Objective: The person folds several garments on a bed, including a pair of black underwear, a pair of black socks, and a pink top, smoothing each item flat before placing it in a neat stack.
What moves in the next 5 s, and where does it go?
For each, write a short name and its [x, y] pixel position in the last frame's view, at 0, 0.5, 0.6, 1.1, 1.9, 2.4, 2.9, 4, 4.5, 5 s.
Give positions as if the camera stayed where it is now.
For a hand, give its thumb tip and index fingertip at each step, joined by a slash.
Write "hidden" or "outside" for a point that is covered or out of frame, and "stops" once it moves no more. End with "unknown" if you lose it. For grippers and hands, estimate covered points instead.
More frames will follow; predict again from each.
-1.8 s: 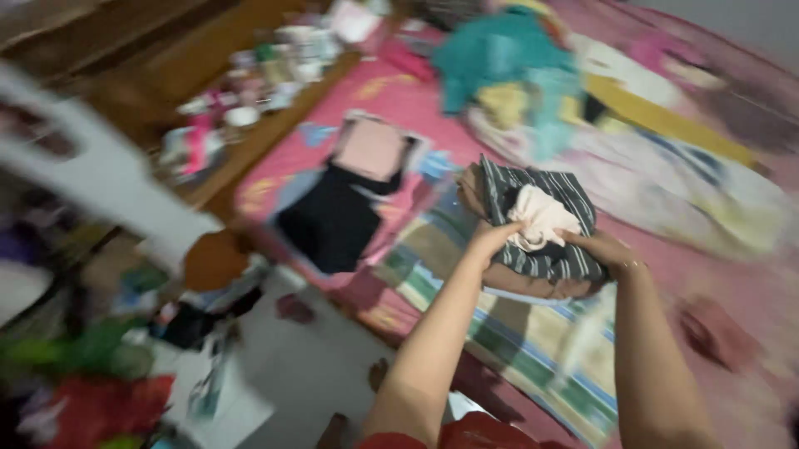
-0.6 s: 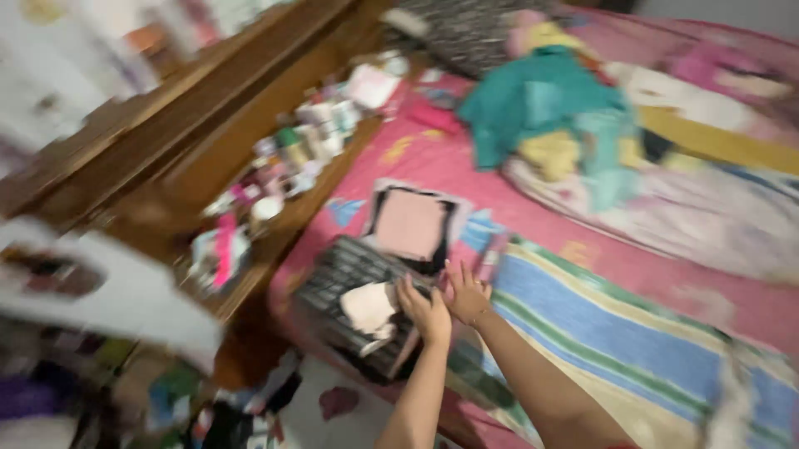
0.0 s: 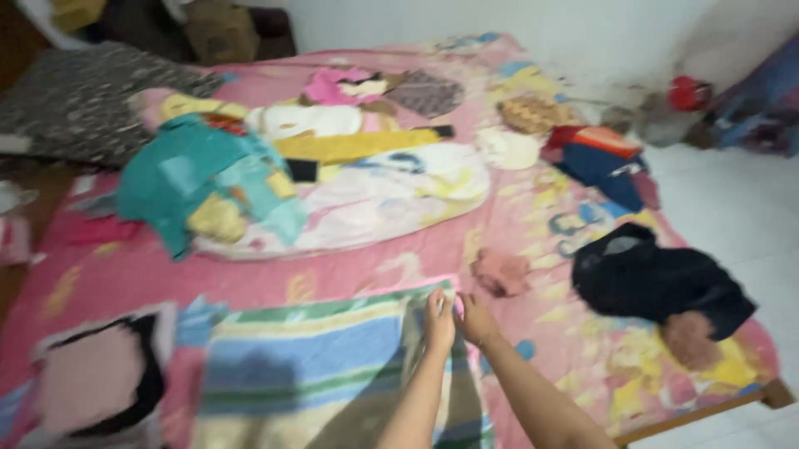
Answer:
small dusty-pink garment: [501, 271] [512, 273] [516, 276] [380, 264] [148, 365] stops
left hand: [448, 298]/[441, 289] [487, 302]/[479, 295] [490, 300]/[478, 292] [380, 301]/[356, 292] [132, 423]/[125, 417] outside outside outside unknown
right hand: [453, 314]/[460, 291] [513, 293]/[510, 273] [507, 290]/[506, 275] [384, 273]/[380, 262] [172, 390]/[171, 390] [252, 413]/[248, 413] [304, 408]/[299, 398] outside/[349, 445] outside/[334, 442] outside/[330, 446]

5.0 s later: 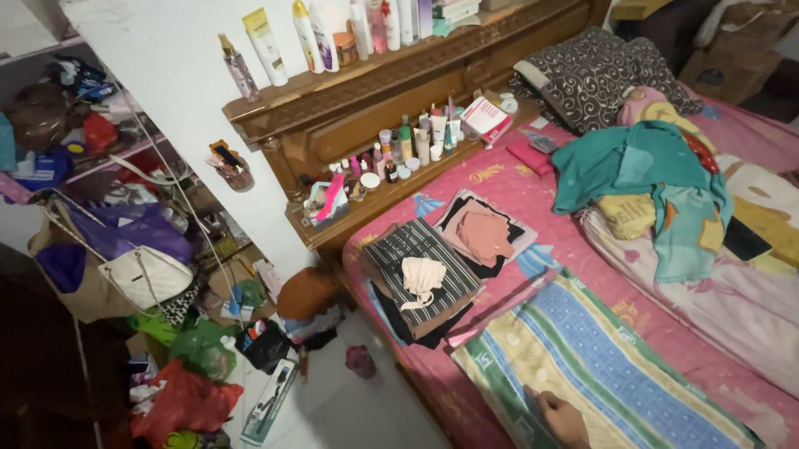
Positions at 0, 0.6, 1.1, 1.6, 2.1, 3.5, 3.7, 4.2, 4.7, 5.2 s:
right hand: [535, 391]/[533, 394] [533, 389]/[533, 392] [469, 277]/[464, 283] [464, 244]/[477, 221] [466, 243]/[480, 211] [471, 247]/[485, 213] [471, 248]/[486, 214] [473, 249]/[487, 214] [502, 251]/[518, 221] [549, 268]/[573, 241]

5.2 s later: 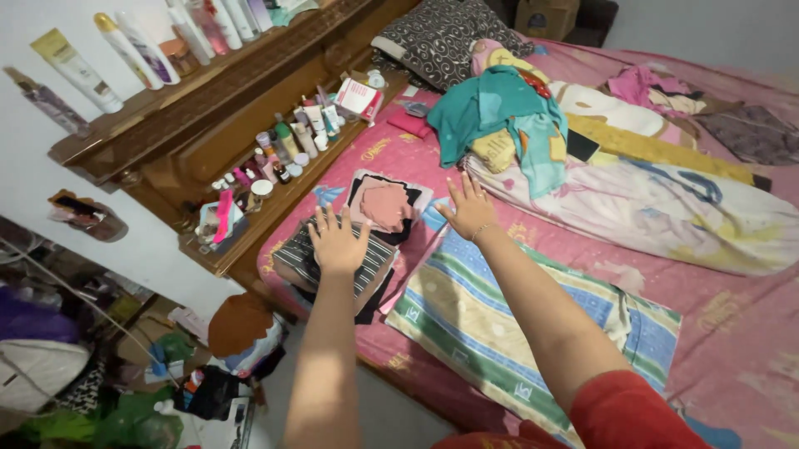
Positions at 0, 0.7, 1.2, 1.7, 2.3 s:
left hand: [368, 224]/[343, 206] [316, 260]/[282, 250] [326, 259]/[295, 251] [343, 260]/[312, 251] [341, 260]/[311, 252]
right hand: [437, 208]/[449, 179] [365, 238]/[365, 208] [368, 242]/[370, 210] [387, 246]/[390, 216] [386, 244]/[391, 214]

